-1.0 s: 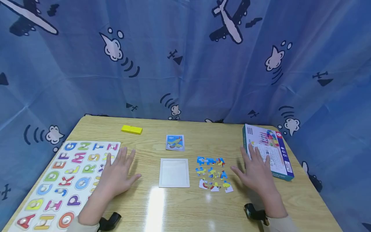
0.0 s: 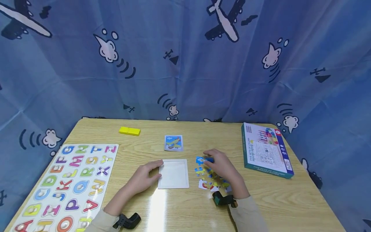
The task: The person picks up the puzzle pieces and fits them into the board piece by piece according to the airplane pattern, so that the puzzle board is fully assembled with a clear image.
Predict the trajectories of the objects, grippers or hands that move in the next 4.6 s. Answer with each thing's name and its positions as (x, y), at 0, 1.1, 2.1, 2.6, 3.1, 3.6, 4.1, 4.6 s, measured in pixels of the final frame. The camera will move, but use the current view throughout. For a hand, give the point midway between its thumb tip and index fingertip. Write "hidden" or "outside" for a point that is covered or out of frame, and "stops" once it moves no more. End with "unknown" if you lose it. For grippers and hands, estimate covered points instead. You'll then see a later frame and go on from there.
blue cloud corner puzzle piece: (199, 160) (200, 160) (180, 163) (167, 164) stops
right hand: (209, 157) (206, 159) (187, 161) (174, 162) (172, 162) stops

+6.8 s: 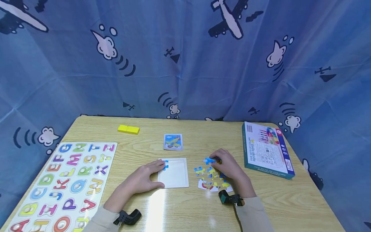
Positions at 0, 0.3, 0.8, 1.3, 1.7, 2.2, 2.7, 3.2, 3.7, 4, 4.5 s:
blue sky edge puzzle piece: (210, 160) (208, 159) (203, 158) (193, 161) (181, 162) (172, 163) (171, 163) (171, 163) (172, 164) stops
right hand: (216, 160) (215, 158) (210, 158) (200, 160) (187, 161) (179, 162) (179, 162) (179, 162) (179, 162) (179, 162) (182, 160)

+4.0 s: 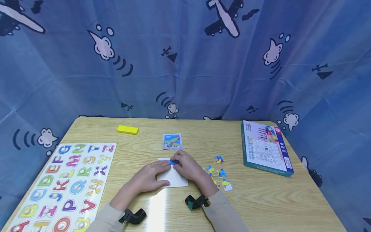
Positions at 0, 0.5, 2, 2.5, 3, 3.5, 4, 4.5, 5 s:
red airplane tail puzzle piece: (219, 159) (219, 159) (218, 159) (220, 160) (215, 159) (205, 159) (194, 160) (181, 160) (179, 163)
right hand: (178, 162) (181, 159) (225, 157) (226, 158) (222, 158) (211, 158) (201, 159) (188, 158) (185, 161)

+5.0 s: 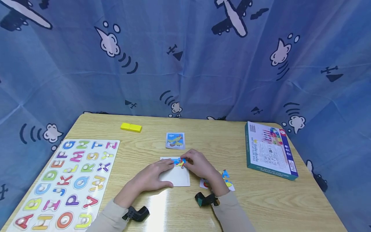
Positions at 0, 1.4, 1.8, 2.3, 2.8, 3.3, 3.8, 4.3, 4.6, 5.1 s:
blue and yellow wing puzzle piece: (201, 170) (201, 170) (201, 170) (201, 170) (201, 170) (202, 169) (190, 169) (172, 170) (167, 170) (167, 170)
left hand: (181, 174) (173, 171) (171, 174) stops
right hand: (188, 160) (188, 164) (189, 163) (207, 166) (208, 169) (207, 168) (196, 168) (179, 170) (174, 170) (173, 169)

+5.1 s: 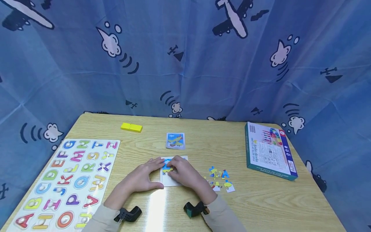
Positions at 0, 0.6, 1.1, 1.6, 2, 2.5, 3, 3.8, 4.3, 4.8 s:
yellow and blue fuselage puzzle piece: (213, 171) (213, 171) (213, 171) (213, 171) (213, 171) (213, 171) (214, 171) (213, 169) (202, 169) (184, 169)
right hand: (174, 169) (174, 170) (174, 170) (174, 170) (179, 167) (204, 163) (220, 170) (220, 170) (209, 169) (192, 168)

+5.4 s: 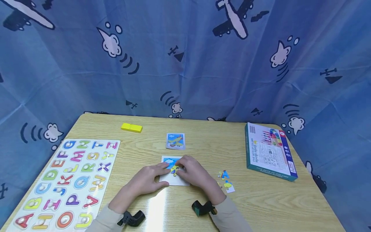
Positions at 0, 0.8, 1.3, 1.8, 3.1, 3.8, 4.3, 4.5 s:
blue puzzle piece with yellow patch: (225, 175) (225, 175) (225, 175) hidden (224, 174) (220, 171) (200, 171) (193, 170)
right hand: (182, 168) (182, 169) (182, 169) (199, 164) (230, 173) (227, 171) (208, 171) (201, 169)

